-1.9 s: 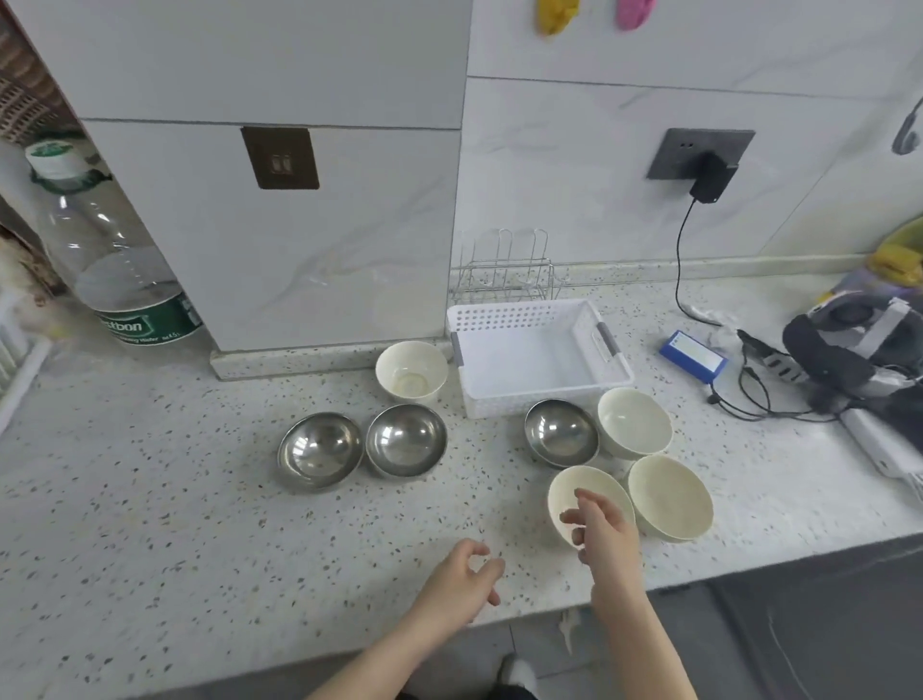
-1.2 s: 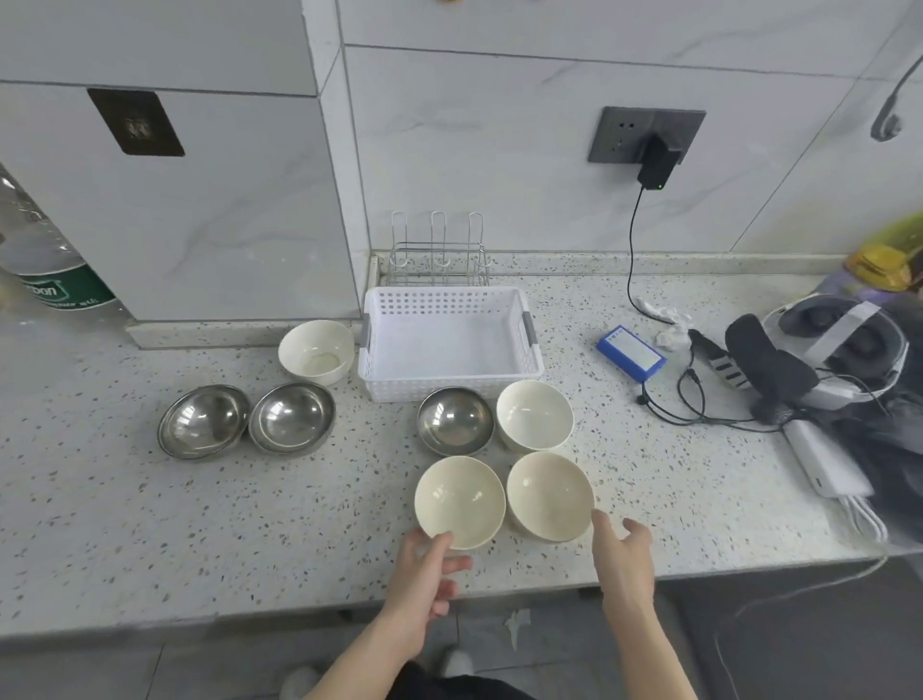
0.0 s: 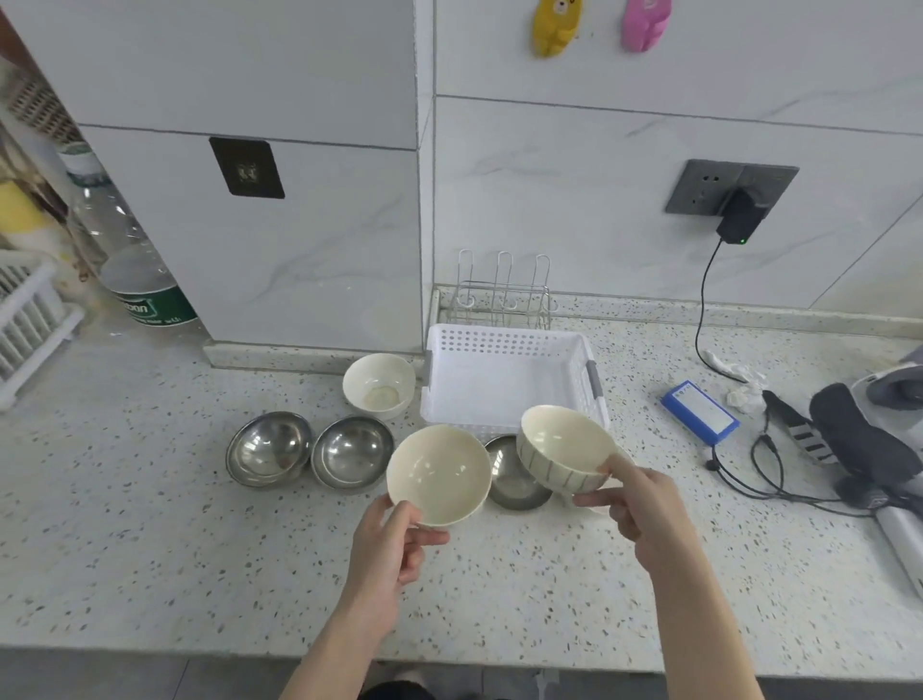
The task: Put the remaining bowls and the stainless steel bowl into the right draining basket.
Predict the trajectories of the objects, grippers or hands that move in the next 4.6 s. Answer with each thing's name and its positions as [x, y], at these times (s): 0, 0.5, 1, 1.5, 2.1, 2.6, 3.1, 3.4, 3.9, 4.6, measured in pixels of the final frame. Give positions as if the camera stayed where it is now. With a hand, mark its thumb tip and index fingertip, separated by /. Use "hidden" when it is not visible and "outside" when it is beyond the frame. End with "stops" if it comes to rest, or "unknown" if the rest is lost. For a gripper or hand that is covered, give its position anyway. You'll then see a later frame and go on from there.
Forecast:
cream bowl with grid pattern: [438, 476] [394, 419] [395, 379] [412, 359] [462, 342] stops
cream bowl with grid pattern: [565, 449] [482, 368] [464, 356] [473, 358] hidden hidden hidden hidden [465, 379] [465, 379]
left hand: [418, 518]/[418, 490] [372, 446]/[382, 442] [370, 403]/[383, 399] [389, 381]/[396, 373] [437, 350]/[440, 340] [446, 347]/[441, 330] [444, 352]/[440, 335] [444, 352]/[436, 332] [374, 354]/[369, 357] [348, 397]/[350, 399]
right hand: [602, 473]/[592, 478] [508, 376]/[502, 390] [486, 375]/[480, 380] [484, 378]/[480, 379] [490, 357]/[486, 347] [496, 355]/[498, 350] [493, 366]/[492, 359] [492, 365]/[493, 359] [497, 374]/[511, 368] [513, 427]/[515, 415]

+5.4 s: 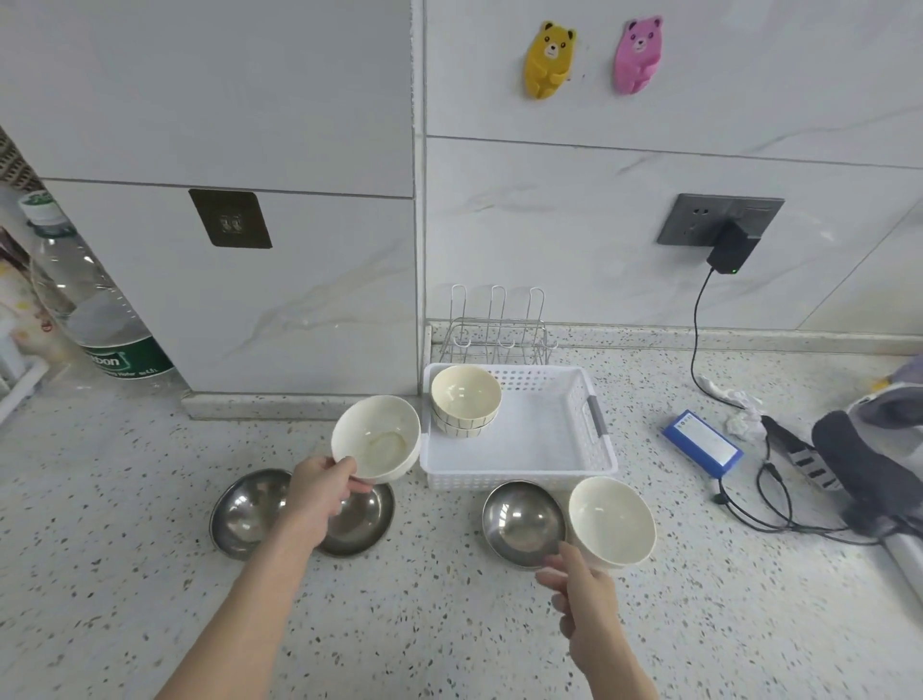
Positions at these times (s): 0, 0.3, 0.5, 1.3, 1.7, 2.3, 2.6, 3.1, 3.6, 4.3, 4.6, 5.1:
white ceramic bowl: [376, 440] [412, 459] [437, 475] [490, 474] [487, 437] [491, 399] [501, 393] [531, 388] [554, 394] stops
white ceramic bowl: [611, 522] [611, 522] [611, 522] [634, 529] [642, 432] [533, 414] [528, 413] [531, 425] stops
left hand: [347, 471]/[355, 472] [378, 493]/[390, 493] [399, 509]/[409, 504] [451, 511]/[459, 505] [452, 478]/[461, 472] [461, 436]/[467, 434] [472, 428]/[479, 425] [501, 417]/[504, 414] [520, 415]/[523, 412] [527, 405]/[518, 399] [530, 415]/[513, 396] [455, 480]/[459, 488]
right hand: [559, 546]/[545, 563] [603, 554]/[594, 581] [623, 555]/[626, 567] [657, 574]/[647, 571] [672, 475]/[659, 465] [569, 425]/[560, 437] [563, 430]/[553, 434] [577, 422]/[569, 429] [582, 393]/[577, 404] [586, 400]/[586, 411] [580, 400]/[577, 390] [608, 470]/[610, 460]

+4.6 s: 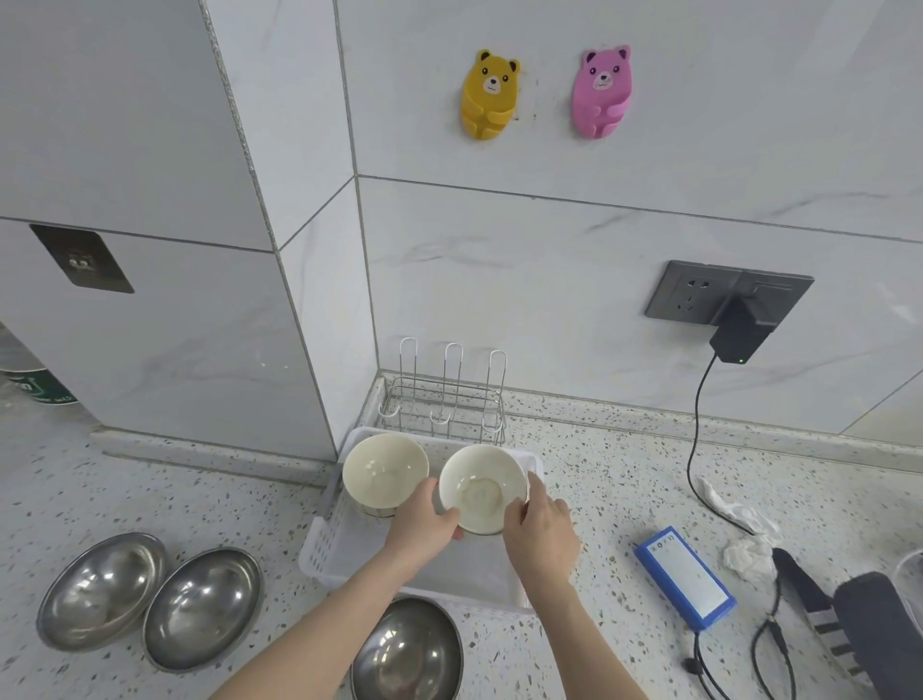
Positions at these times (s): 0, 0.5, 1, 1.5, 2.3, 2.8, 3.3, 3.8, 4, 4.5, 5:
stainless steel bowl: [408, 655] [408, 655] [413, 652] [414, 651] [489, 553] [478, 544] [472, 547] [505, 550] stops
stainless steel bowl: [203, 608] [203, 608] [203, 608] [227, 604] [334, 569] [348, 566] [338, 565] [353, 552] [359, 545] [368, 543] [370, 549]
left hand: [454, 510]/[444, 480] [326, 590]/[333, 599] [215, 648]/[223, 668] [203, 660]/[219, 648] [301, 613]/[307, 596] [313, 607]/[314, 588] [305, 611]/[308, 589] [317, 590]/[329, 584] [324, 579]/[330, 588] [323, 512]/[328, 561] [337, 523]/[329, 546]
right hand: [521, 499]/[525, 483] [522, 612]/[534, 593] [440, 697]/[467, 659] [441, 699]/[456, 664] [538, 573]/[525, 585] [520, 553]/[525, 535] [505, 553]/[510, 555] [436, 556]/[450, 508] [381, 599]/[398, 524] [384, 546]/[409, 520] [377, 549]/[402, 542]

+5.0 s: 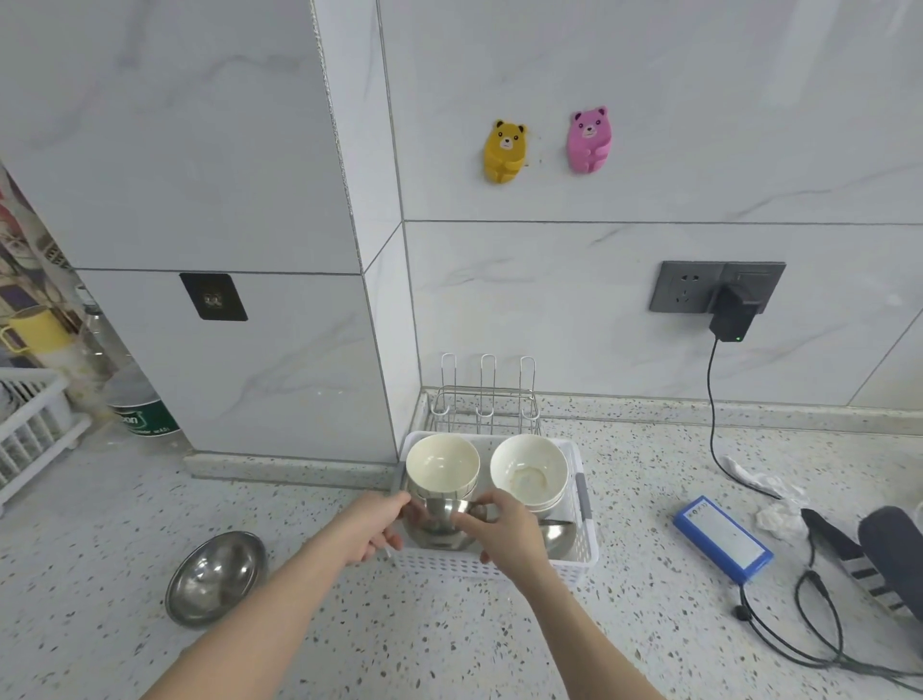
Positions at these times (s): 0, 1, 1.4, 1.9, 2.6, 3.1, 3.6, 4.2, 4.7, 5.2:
stainless steel bowl: [215, 577] [215, 577] [215, 577] [213, 577] [375, 498] [396, 511] [416, 469] [435, 473] [439, 486] [438, 492]
left hand: [410, 503]/[404, 524] [341, 506]/[350, 517] [185, 617]/[209, 652] [204, 623]/[218, 627] [339, 522]/[352, 531] [362, 522]/[371, 540] [376, 431]/[385, 437] [407, 446]/[407, 456] [423, 452]/[413, 460] [431, 485]/[419, 478]
right hand: [450, 513]/[469, 510] [474, 533]/[471, 504] [400, 595]/[383, 568] [383, 620]/[364, 593] [408, 545]/[414, 493] [417, 537]/[408, 509] [450, 472]/[445, 456] [470, 452]/[467, 463] [468, 466]/[470, 477] [457, 480]/[462, 482]

